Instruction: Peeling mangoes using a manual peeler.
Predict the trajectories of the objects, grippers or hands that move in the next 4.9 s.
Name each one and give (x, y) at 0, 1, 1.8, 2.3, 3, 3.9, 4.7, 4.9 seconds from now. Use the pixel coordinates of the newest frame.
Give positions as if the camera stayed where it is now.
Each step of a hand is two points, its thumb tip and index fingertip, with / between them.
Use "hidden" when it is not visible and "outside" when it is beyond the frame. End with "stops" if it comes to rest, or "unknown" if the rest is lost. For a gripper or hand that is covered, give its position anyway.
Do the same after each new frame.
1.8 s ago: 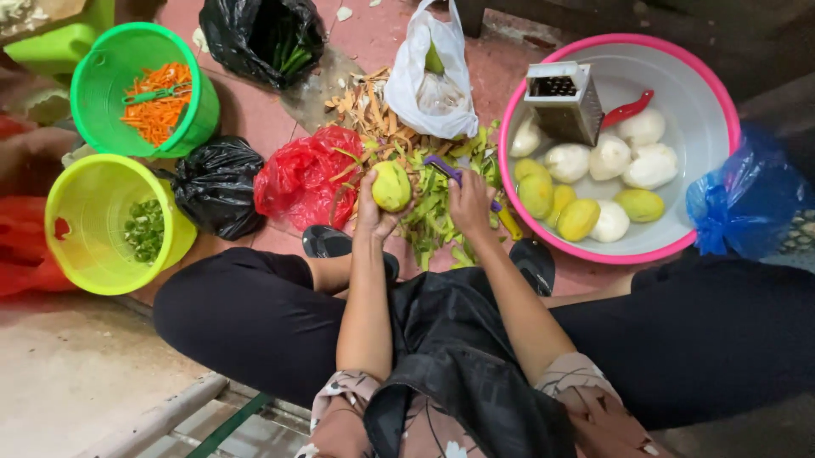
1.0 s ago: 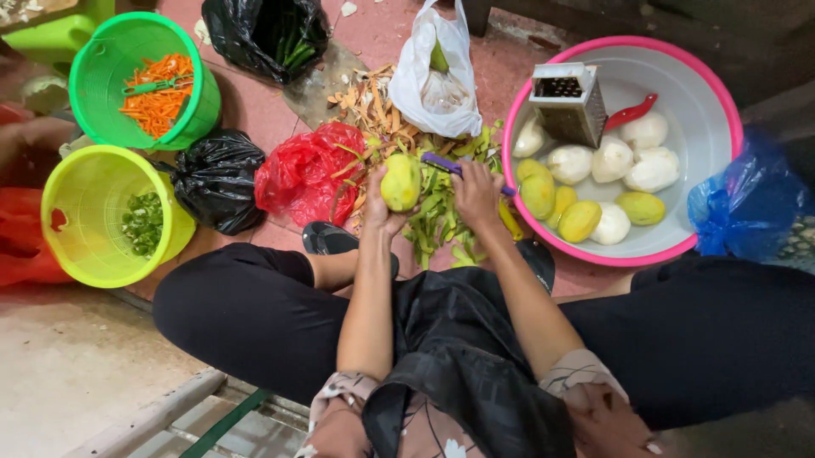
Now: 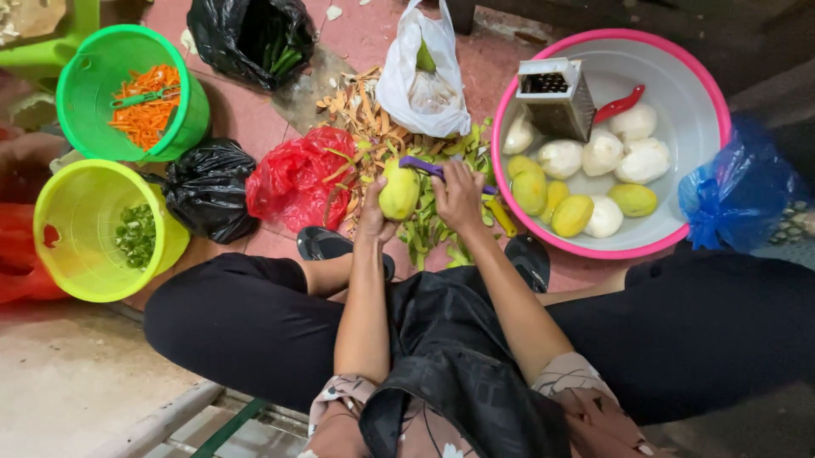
peeled yellow mango: (399, 191) (387, 177) (409, 189) (393, 183) (377, 193) (379, 205) (522, 183) (551, 208)
purple peeler: (438, 172) (424, 192) (459, 167) (434, 177) (427, 164) (418, 176) (426, 211) (431, 210)
left hand: (381, 177)/(398, 173) (365, 170)/(384, 164) (398, 170)/(407, 167) (378, 168)/(385, 168) (350, 179)/(393, 180) (360, 194)/(383, 184) (533, 181)/(504, 169) (563, 197)/(536, 184)
right hand: (432, 175)/(436, 167) (417, 199)/(421, 185) (453, 171)/(458, 165) (426, 181)/(431, 172) (425, 172)/(427, 165) (410, 184)/(414, 169) (434, 230)/(445, 230) (427, 224)/(435, 220)

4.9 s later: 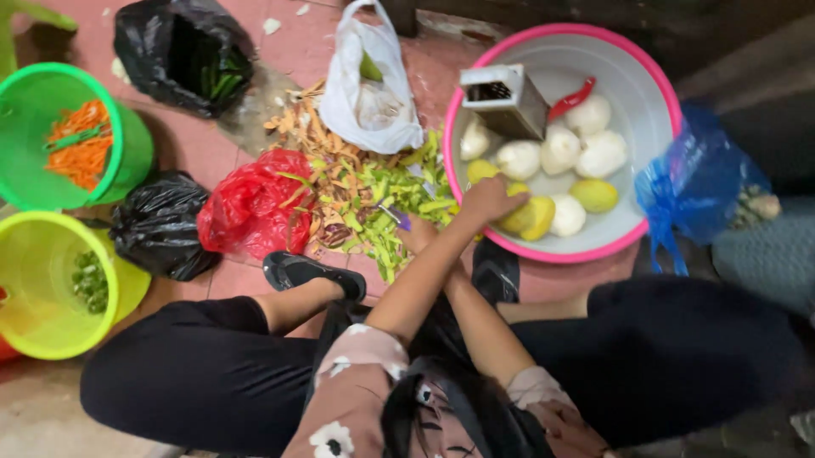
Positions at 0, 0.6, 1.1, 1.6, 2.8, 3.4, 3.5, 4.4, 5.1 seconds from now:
peeled yellow mango: (514, 211) (517, 229) stops
purple peeler: (401, 220) (426, 212) (416, 217) (413, 223) (428, 209) (429, 125) (430, 111) (424, 195) (410, 219)
green unpeeled mango: (369, 67) (369, 67) (369, 67) (383, 70) (369, 71) (329, 98) (318, 120) (336, 220) (335, 249)
white plastic bag: (369, 92) (369, 92) (369, 92) (369, 92) (369, 92) (405, 88) (378, 84) (344, 130) (344, 130)
left hand: (527, 197)/(501, 183) (389, 110)/(386, 115) (379, 83)/(379, 78) (374, 94)/(375, 88) (407, 102)/(375, 94) (387, 85)/(372, 103) (365, 86)/(356, 105) (323, 189)/(349, 177) (321, 208)/(342, 204)
right hand: (398, 235)/(407, 229) (414, 215)/(415, 227) (403, 222)/(400, 233) (401, 217)/(399, 225) (415, 203)/(414, 207) (399, 119)/(439, 108) (397, 111)/(423, 99) (411, 183)/(414, 195) (403, 224)/(410, 215)

